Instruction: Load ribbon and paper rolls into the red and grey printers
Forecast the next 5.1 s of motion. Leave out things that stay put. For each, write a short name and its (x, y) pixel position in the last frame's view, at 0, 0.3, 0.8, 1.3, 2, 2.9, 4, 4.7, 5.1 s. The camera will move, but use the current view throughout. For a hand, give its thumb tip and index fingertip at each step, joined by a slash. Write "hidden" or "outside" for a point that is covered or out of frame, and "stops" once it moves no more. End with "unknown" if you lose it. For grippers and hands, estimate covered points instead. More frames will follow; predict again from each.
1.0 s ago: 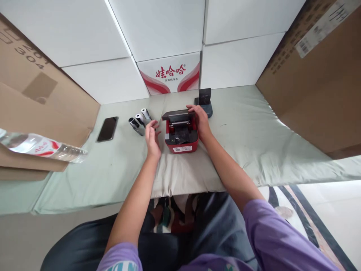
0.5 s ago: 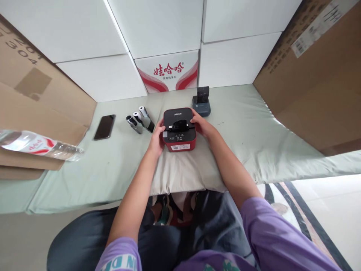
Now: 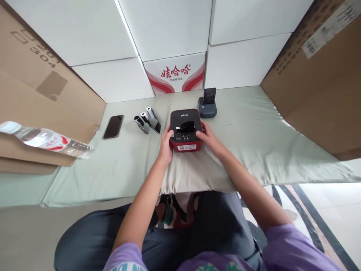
red and black printer: (186, 131) (182, 123) (174, 99) stops
small grey printer: (208, 108) (208, 108) (208, 108) (207, 108) (192, 130) (189, 132) stops
black ribbon roll with white core: (209, 96) (209, 96) (209, 96) (209, 96) (193, 120) (184, 123) (186, 127) stops
left hand: (173, 130)/(175, 124) (171, 123)/(173, 117) (164, 97)/(166, 101) unknown
right hand: (193, 132)/(196, 118) (182, 140)/(189, 111) (173, 111)/(182, 94) (201, 108)/(217, 95) (184, 139)/(202, 116) (186, 139)/(198, 116) (184, 140)/(194, 120) (190, 132)/(194, 121) (183, 143)/(192, 121)

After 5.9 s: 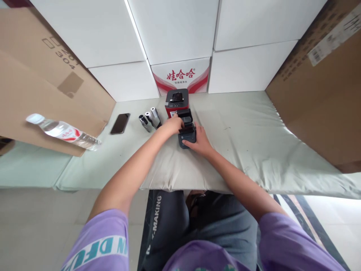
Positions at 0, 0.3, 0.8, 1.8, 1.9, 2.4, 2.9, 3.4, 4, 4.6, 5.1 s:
black ribbon roll with white core: (187, 128) (188, 127) (185, 128) (186, 127) (186, 126) (185, 126) (141, 121) (138, 124) (135, 127) stops
ribbon roll with dark core: (145, 123) (145, 123) (145, 123) (145, 123) (145, 123) (145, 123) (145, 123) (145, 123) (144, 121) (180, 119) (184, 126)
left hand: (181, 131)/(183, 129) (180, 132)/(182, 131) (179, 131)/(181, 130) (177, 132)/(181, 126) (178, 131)/(182, 126) (180, 123)/(181, 122) (139, 113)/(140, 110) unknown

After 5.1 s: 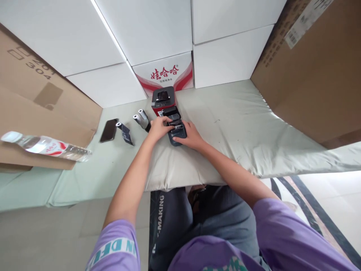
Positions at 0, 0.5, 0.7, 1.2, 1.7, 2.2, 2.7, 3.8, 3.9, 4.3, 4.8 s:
left hand: (173, 127)/(173, 122) (167, 120)/(168, 114) (171, 122)/(172, 120) (173, 130)/(174, 130) (171, 128)/(173, 127) (170, 131)/(171, 133) (170, 131)/(170, 131) (162, 127)/(157, 116) (163, 127)/(159, 116) (164, 124)/(164, 116) (172, 127)/(172, 121)
right hand: (173, 139)/(179, 121) (173, 139)/(179, 122) (173, 139)/(179, 122) (173, 139)/(179, 122) (180, 133)/(178, 123) (187, 127)/(182, 126) (194, 122)/(190, 120) (189, 122)/(186, 120) (186, 123)/(184, 119) (182, 121)/(181, 113) (180, 123)/(178, 117)

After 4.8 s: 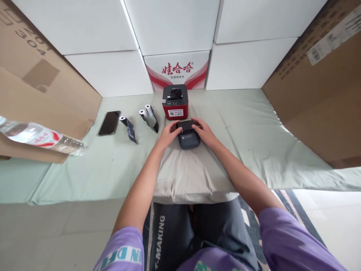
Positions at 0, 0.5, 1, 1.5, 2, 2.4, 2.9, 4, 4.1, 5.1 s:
red and black printer: (175, 102) (175, 102) (175, 102) (175, 102) (175, 102) (175, 102) (175, 102) (176, 102) (177, 104) (186, 132)
small grey printer: (188, 134) (189, 135) (189, 135) (187, 135) (188, 134) (186, 134) (206, 117) (215, 114) stops
left hand: (182, 128)/(181, 122) (182, 129)/(182, 120) (174, 130)/(179, 123) (173, 144)/(180, 132) (174, 142)/(180, 132) (174, 142)/(180, 132) (177, 143)/(183, 130) unknown
right hand: (191, 125)/(188, 118) (191, 127)/(188, 120) (195, 122)/(193, 119) (196, 125)/(191, 117) (181, 144)/(194, 119) (181, 147)/(195, 120) (196, 127)/(218, 107) (175, 111)/(185, 99) (178, 115)/(185, 103) (203, 116)/(200, 110)

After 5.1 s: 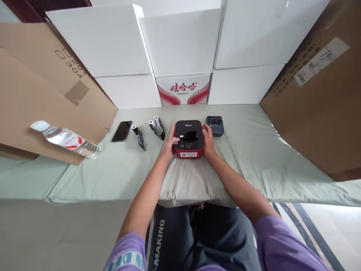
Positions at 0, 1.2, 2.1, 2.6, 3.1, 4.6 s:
left hand: (177, 135)/(177, 121) (178, 135)/(179, 122) (175, 136)/(178, 124) (176, 138)/(177, 136) (175, 139)/(175, 139) (192, 134)/(187, 132)

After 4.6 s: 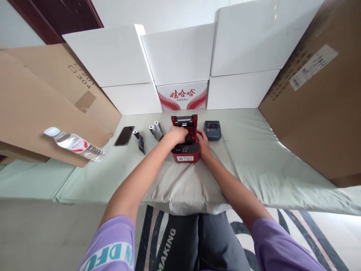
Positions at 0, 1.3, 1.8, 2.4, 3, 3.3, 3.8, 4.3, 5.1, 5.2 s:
black ribbon roll with white core: (139, 140) hidden (139, 139) (156, 137) (180, 135) (183, 144) (181, 145) (183, 148) (180, 145) (179, 145)
black ribbon roll with loose end: (187, 139) hidden (153, 139) stops

